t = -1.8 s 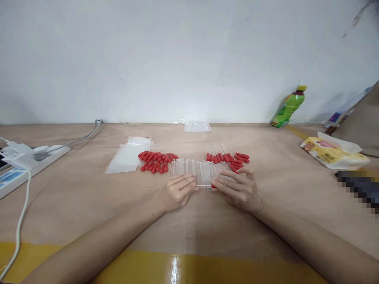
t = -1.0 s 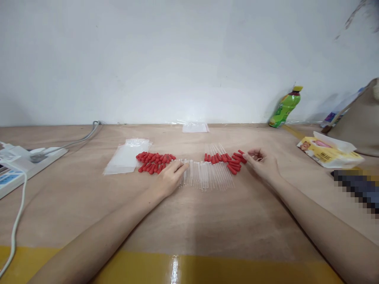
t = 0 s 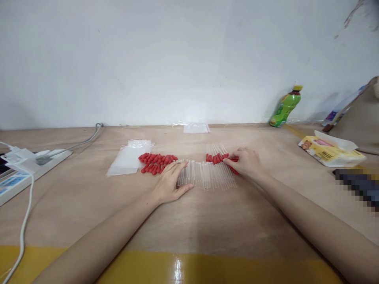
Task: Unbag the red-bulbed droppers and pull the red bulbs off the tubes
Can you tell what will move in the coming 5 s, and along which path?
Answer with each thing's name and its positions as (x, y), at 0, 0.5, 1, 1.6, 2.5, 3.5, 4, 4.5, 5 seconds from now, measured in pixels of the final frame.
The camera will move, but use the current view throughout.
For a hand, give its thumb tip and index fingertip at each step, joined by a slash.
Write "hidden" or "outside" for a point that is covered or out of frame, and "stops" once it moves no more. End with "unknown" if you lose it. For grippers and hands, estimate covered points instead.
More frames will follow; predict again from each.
red rubber bulb: (227, 159) (219, 166) (210, 182) (209, 186) (247, 149) hidden hidden hidden hidden
clear dropper tube: hidden (205, 161) (200, 182) (201, 186) (188, 162) hidden hidden hidden hidden
red rubber bulb: hidden hidden (229, 157) (229, 157) (229, 157) (229, 157) (230, 156) (219, 175) (211, 184)
clear dropper tube: hidden hidden (224, 148) (224, 148) (224, 148) (224, 148) (224, 147) (206, 175) (203, 183)
left hand: (191, 185)/(189, 162) (189, 176)/(194, 163) (198, 183)/(201, 179) (197, 188)/(201, 186) (187, 167)/(194, 162) (194, 187)/(198, 173) (193, 185)/(197, 169) (195, 180)/(199, 165) (201, 185)/(205, 181)
right hand: (225, 158)/(228, 160) (224, 169)/(222, 167) (209, 187)/(206, 179) (212, 188)/(205, 187) (249, 152)/(249, 150) (237, 150)/(238, 152) (230, 152)/(232, 155) (220, 174)/(216, 172) (211, 187)/(208, 182)

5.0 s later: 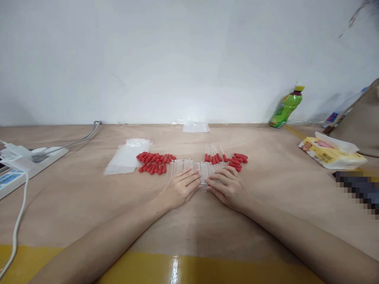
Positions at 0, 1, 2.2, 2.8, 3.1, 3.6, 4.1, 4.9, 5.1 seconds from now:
red rubber bulb: (210, 185) (228, 172) (233, 143) stops
clear dropper tube: (201, 184) (193, 172) hidden hidden hidden hidden hidden hidden hidden
red rubber bulb: (225, 158) (225, 158) (225, 158) (225, 158) (225, 155) (218, 182) (209, 189) (211, 192) (209, 190)
clear dropper tube: (221, 149) (221, 149) (221, 149) (221, 149) (221, 144) (207, 180) (202, 188) stops
left hand: (199, 185)/(203, 182) (187, 175)/(190, 172) (207, 192)/(207, 167) (218, 193)/(209, 162) (216, 189)/(205, 157) (195, 187)/(201, 175) (199, 190)/(202, 186) (198, 192)/(201, 190) (198, 191)/(200, 189)
right hand: (209, 187)/(206, 183) (228, 173)/(225, 171) (246, 147)/(247, 151) (224, 153)/(229, 156) (224, 150)/(228, 154) (217, 182)/(215, 179) (208, 191)/(206, 189) (213, 193)/(208, 191) (209, 193)/(206, 188)

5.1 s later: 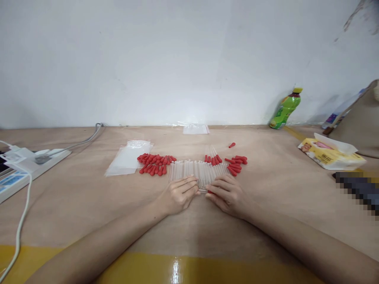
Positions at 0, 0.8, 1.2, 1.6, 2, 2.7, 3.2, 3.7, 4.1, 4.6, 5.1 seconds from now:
red rubber bulb: (208, 191) (212, 193) (230, 163) (243, 142) (236, 152) hidden hidden hidden hidden hidden hidden
clear dropper tube: (201, 190) (203, 191) (188, 166) (191, 162) hidden hidden hidden hidden hidden hidden hidden
red rubber bulb: (219, 159) (219, 159) (219, 159) (219, 159) (219, 159) (219, 159) (220, 154) (216, 185) (209, 190) (210, 193) (213, 194)
clear dropper tube: hidden hidden hidden (214, 150) (214, 150) (214, 150) (215, 145) (206, 184) (202, 189) (203, 191) (203, 193)
left hand: (198, 192)/(200, 190) (197, 191)/(201, 190) (181, 171)/(185, 168) (187, 171)/(194, 168) (201, 179)/(200, 170) (201, 187)/(198, 170) (199, 182)/(195, 163) (199, 184)/(204, 176) (198, 192)/(201, 189) (196, 193)/(200, 191) (195, 195)/(200, 193)
right hand: (209, 194)/(206, 189) (216, 193)/(209, 190) (232, 166)/(230, 160) (243, 142)/(245, 142) (236, 150)/(239, 150) (221, 154)/(224, 158) (219, 152)/(224, 159) (218, 186)/(213, 183) (207, 193)/(204, 188) (212, 194)/(207, 191) (218, 196)/(210, 193)

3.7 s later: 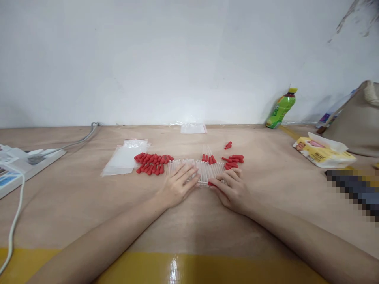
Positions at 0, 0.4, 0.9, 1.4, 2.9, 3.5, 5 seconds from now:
red rubber bulb: (212, 184) (206, 189) (207, 191) (210, 192) (234, 153) stops
clear dropper tube: (203, 183) (199, 188) (199, 190) (200, 191) hidden hidden hidden
red rubber bulb: (213, 159) (213, 159) (213, 159) (213, 159) (213, 159) (213, 159) (207, 188)
left hand: (196, 183)/(201, 175) (195, 191)/(198, 188) (193, 192)/(197, 190) (192, 194)/(197, 192) (190, 178)/(182, 166) (184, 176)/(184, 166) (195, 188)/(198, 184)
right hand: (215, 185)/(210, 182) (204, 192)/(201, 187) (208, 193)/(203, 190) (215, 195)/(206, 192) (235, 151)/(237, 151) (231, 148)/(231, 150) (205, 189)/(203, 187)

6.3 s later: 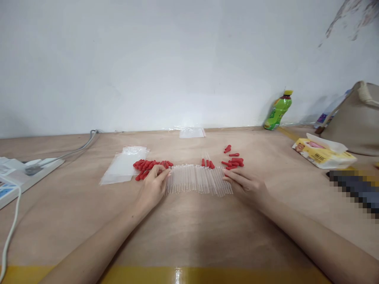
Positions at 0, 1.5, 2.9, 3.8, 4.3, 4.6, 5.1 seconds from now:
red rubber bulb: (226, 175) (234, 155) hidden hidden hidden hidden hidden
red rubber bulb: (211, 164) (211, 164) (208, 192) (227, 177) (240, 143) (234, 149) (235, 155)
clear dropper tube: hidden hidden (200, 190) (190, 182) (211, 168) (218, 177) hidden
left hand: (168, 175)/(171, 171) (200, 193)/(197, 176) (197, 194)/(200, 187) (182, 185)/(186, 183) (206, 176)/(213, 174) (219, 183)/(219, 186) (227, 197)/(224, 182)
right hand: (230, 178)/(224, 172) (233, 150)/(234, 152) (209, 193)/(205, 190) (227, 178)/(223, 175) (240, 144)/(239, 143) (236, 150)/(237, 148) (236, 150)/(237, 152)

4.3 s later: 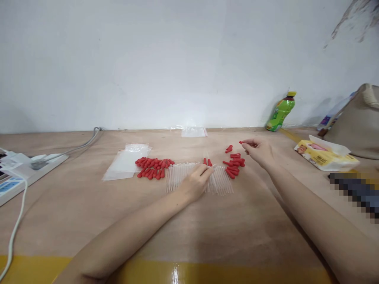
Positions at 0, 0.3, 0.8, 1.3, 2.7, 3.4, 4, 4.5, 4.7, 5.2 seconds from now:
red rubber bulb: (242, 143) (236, 149) (236, 155) hidden hidden hidden hidden hidden hidden hidden
clear dropper tube: (213, 167) (219, 176) hidden hidden hidden hidden hidden hidden hidden hidden
red rubber bulb: (210, 162) (210, 162) (210, 162) (209, 162) (210, 193) (212, 196) (244, 140) (239, 146) (235, 153) hidden
clear dropper tube: hidden hidden hidden (208, 153) (203, 191) (204, 194) (197, 164) (214, 170) (216, 179) hidden
left hand: (208, 174)/(214, 173) (220, 182)/(220, 185) (228, 196)/(225, 181) (227, 195)/(221, 182) (199, 193)/(203, 190) (195, 194)/(200, 192) (194, 172)/(201, 166) (213, 176)/(217, 176) (227, 189)/(222, 177) (186, 192)/(190, 186)
right hand: (241, 144)/(241, 144) (238, 150)/(238, 149) (238, 150)/(239, 152) (210, 156)/(215, 162) (208, 194)/(206, 191) (217, 195)/(211, 195) (243, 144)/(240, 141) (239, 148)/(238, 146) (236, 152)/(239, 151) (229, 147)/(230, 152)

